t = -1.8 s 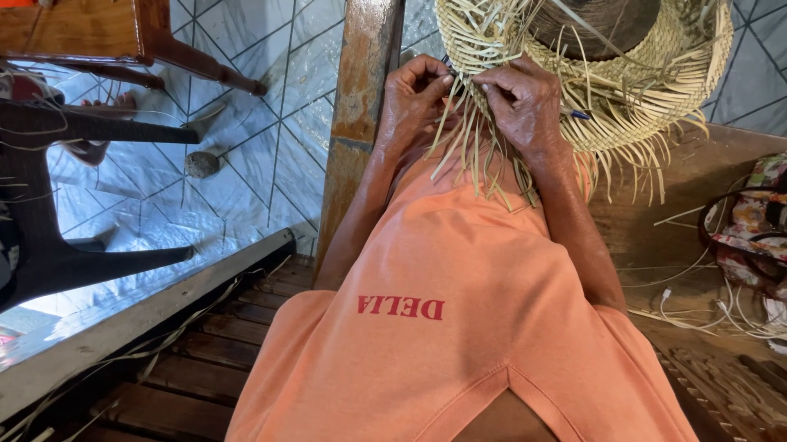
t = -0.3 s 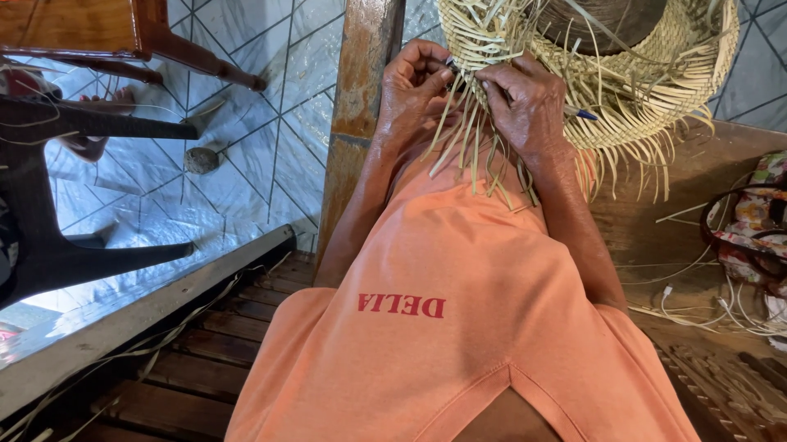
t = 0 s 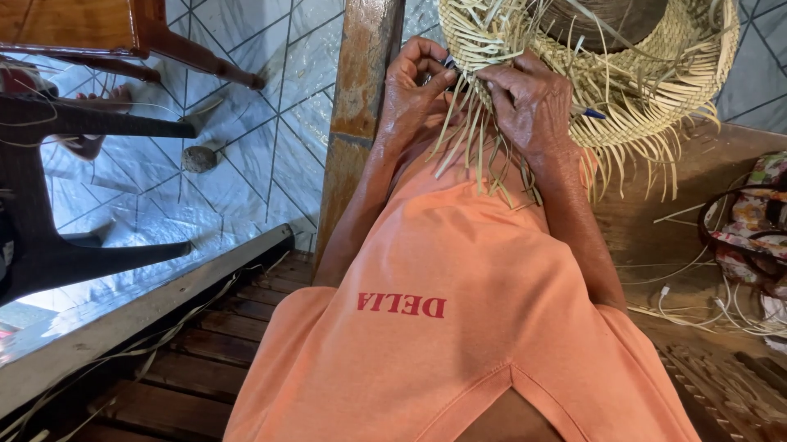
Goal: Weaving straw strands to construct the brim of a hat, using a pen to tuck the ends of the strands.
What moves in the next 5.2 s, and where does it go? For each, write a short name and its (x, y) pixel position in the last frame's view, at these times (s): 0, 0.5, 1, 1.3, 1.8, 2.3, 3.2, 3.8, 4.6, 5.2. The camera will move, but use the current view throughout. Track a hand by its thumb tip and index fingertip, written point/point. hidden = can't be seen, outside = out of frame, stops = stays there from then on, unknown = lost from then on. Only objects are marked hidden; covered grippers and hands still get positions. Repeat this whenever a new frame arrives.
woven straw hat on wooden form: (588, 49) (590, 50) (588, 53) (590, 54) (586, 52) (582, 51) (579, 52) (579, 57) (569, 53) (564, 53)
ballpoint pen with blue cap: (575, 109) (587, 119) (584, 125) (585, 124) (599, 132) (625, 153) (638, 144) (625, 144) (591, 118) (587, 111)
left hand: (454, 70)/(445, 60) (461, 68)/(445, 56) (441, 53)/(442, 54) (465, 63)/(439, 84) (459, 66)/(455, 66) (458, 65)/(444, 90) (457, 63)/(433, 83) (470, 73)/(441, 84) (456, 67)/(466, 81) (451, 67)/(466, 78)
right hand: (496, 79)/(479, 69) (523, 95)/(481, 69) (523, 98)/(479, 70) (515, 94)/(480, 69) (535, 102)/(488, 80) (536, 115)/(516, 95) (574, 99)/(535, 80) (558, 82)/(539, 60) (509, 84)/(487, 78) (507, 77)/(481, 79)

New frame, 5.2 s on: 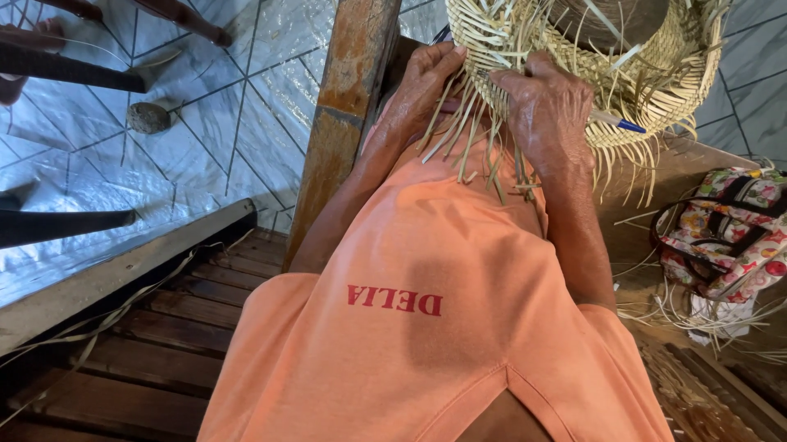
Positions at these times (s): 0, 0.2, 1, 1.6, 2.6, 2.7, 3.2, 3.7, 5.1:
woven straw hat on wooden form: (585, 52) (584, 51) (587, 45) (579, 45) (576, 47) (576, 47) (577, 43) (575, 44) (566, 47)
ballpoint pen with blue cap: (598, 115) (591, 110) (593, 113) (581, 114) (577, 117) (576, 115) (591, 115) (588, 105) (593, 105)
left hand: (467, 51)/(479, 65) (473, 60)/(455, 75) (475, 60)/(458, 72) (471, 60)/(434, 68) (467, 61)/(431, 68) (467, 58)/(439, 68) (460, 46)/(458, 49) (475, 77)/(469, 60) (458, 47)/(463, 57)
right hand: (521, 69)/(493, 67) (515, 77)/(488, 70) (509, 63)/(491, 64) (509, 67)/(488, 62) (505, 69)/(487, 66) (505, 65)/(489, 64) (502, 69)/(490, 58) (502, 61)/(486, 55) (522, 76)/(477, 59)

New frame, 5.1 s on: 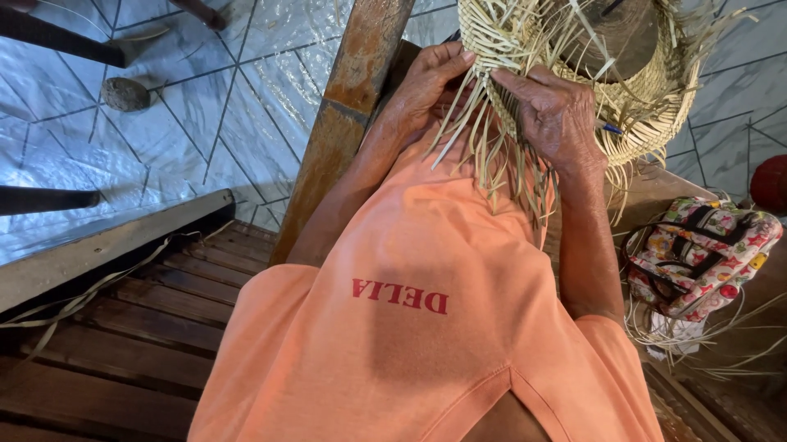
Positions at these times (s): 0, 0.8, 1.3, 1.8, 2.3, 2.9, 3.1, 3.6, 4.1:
ballpoint pen with blue cap: (600, 124) (618, 108) (620, 110) (619, 116) (630, 95) (608, 124) (611, 134) (605, 123) (610, 109)
left hand: (477, 55)/(480, 66) (480, 69)/(466, 80) (485, 66)/(479, 75) (482, 74)/(470, 86) (486, 74)/(470, 86) (487, 65)/(482, 71) (488, 67)/(471, 71) (484, 66)/(467, 72) (487, 58)/(486, 64)
right hand: (535, 90)/(496, 69) (540, 86)/(496, 81) (534, 75)/(505, 72) (540, 88)/(504, 75) (537, 83)/(503, 82) (533, 76)/(514, 69) (532, 80)/(508, 76) (527, 65)/(506, 68) (522, 77)/(506, 70)

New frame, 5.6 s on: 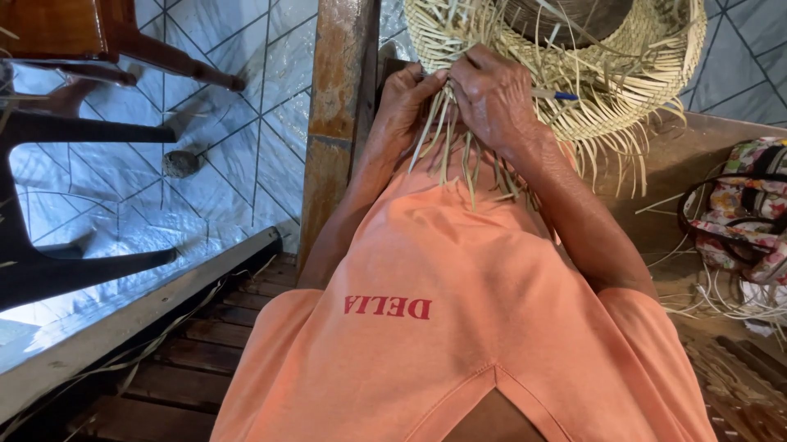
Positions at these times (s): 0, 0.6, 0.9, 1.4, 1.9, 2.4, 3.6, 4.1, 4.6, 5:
woven straw hat on wooden form: (556, 47) (549, 45) (547, 46) (538, 53) (545, 69) (553, 59) (558, 62) stops
ballpoint pen with blue cap: (539, 93) (517, 72) (517, 72) (517, 72) (517, 72) (517, 72) (543, 107) stops
left hand: (446, 75)/(441, 76) (443, 70)/(430, 60) (441, 70)/(414, 86) (427, 39)/(399, 50) (430, 118)/(399, 83) (324, 122)/(337, 140) (440, 87)/(427, 80) (365, 130)/(374, 156) (411, 71)/(430, 54) (419, 70)/(433, 60)
right hand: (460, 71)/(462, 79) (665, 52)/outside (650, 72)/(690, 37) (613, 121)/(658, 90) (627, 135)/(664, 104) (694, 155)/(698, 137) (467, 87)/(466, 79) (455, 73)/(459, 78) stops

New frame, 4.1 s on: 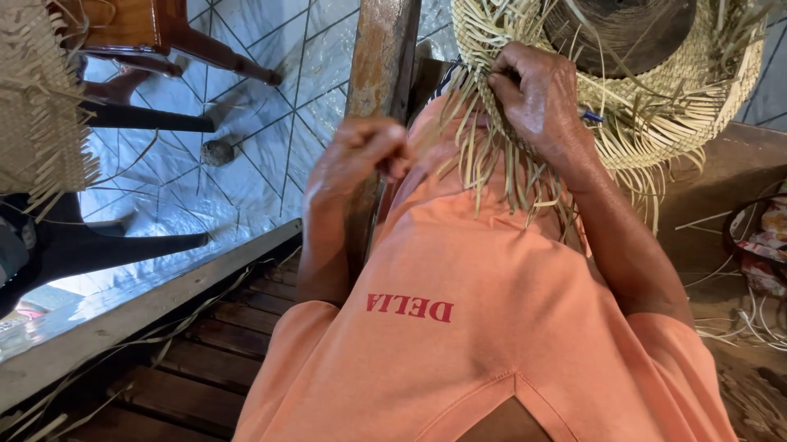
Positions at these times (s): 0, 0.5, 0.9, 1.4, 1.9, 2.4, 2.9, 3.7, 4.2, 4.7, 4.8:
left hand: (401, 130)/(407, 156) (450, 72)/(471, 56) (458, 71)/(474, 61) (456, 93)/(459, 91) (448, 84)/(450, 89) (458, 70)/(459, 79) (458, 64)/(457, 72) (459, 73)/(455, 83) (459, 71)/(458, 75) (463, 64)/(454, 76) (464, 63)/(454, 75)

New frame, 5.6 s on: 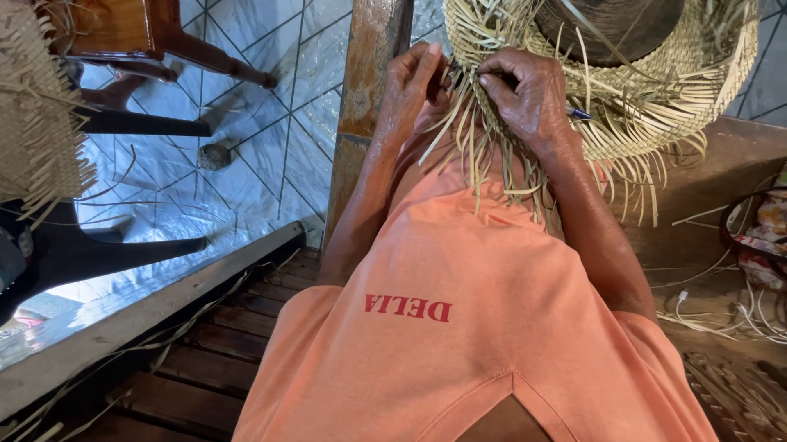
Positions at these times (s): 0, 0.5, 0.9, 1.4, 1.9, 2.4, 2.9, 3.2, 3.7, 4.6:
ballpoint pen with blue cap: (572, 112) (573, 109) (583, 101) (597, 100) (596, 96) (586, 111) (591, 114) (600, 122) (623, 131) (665, 153)
left hand: (437, 48)/(441, 76) (451, 53)/(443, 75) (451, 65)/(450, 74) (464, 70)/(450, 81) (465, 73)/(454, 74) (469, 68)/(447, 84) (472, 78)/(450, 86) (469, 74)/(449, 85) (461, 60)/(441, 81) (462, 58)/(445, 84)
right hand: (484, 73)/(479, 70) (484, 71)/(480, 69) (487, 73)/(482, 64) (507, 80)/(479, 68) (517, 86)/(479, 71) (517, 85)/(480, 74) (502, 93)/(475, 79) (517, 105)/(476, 82) (540, 109)/(495, 88) (581, 122)/(534, 101)

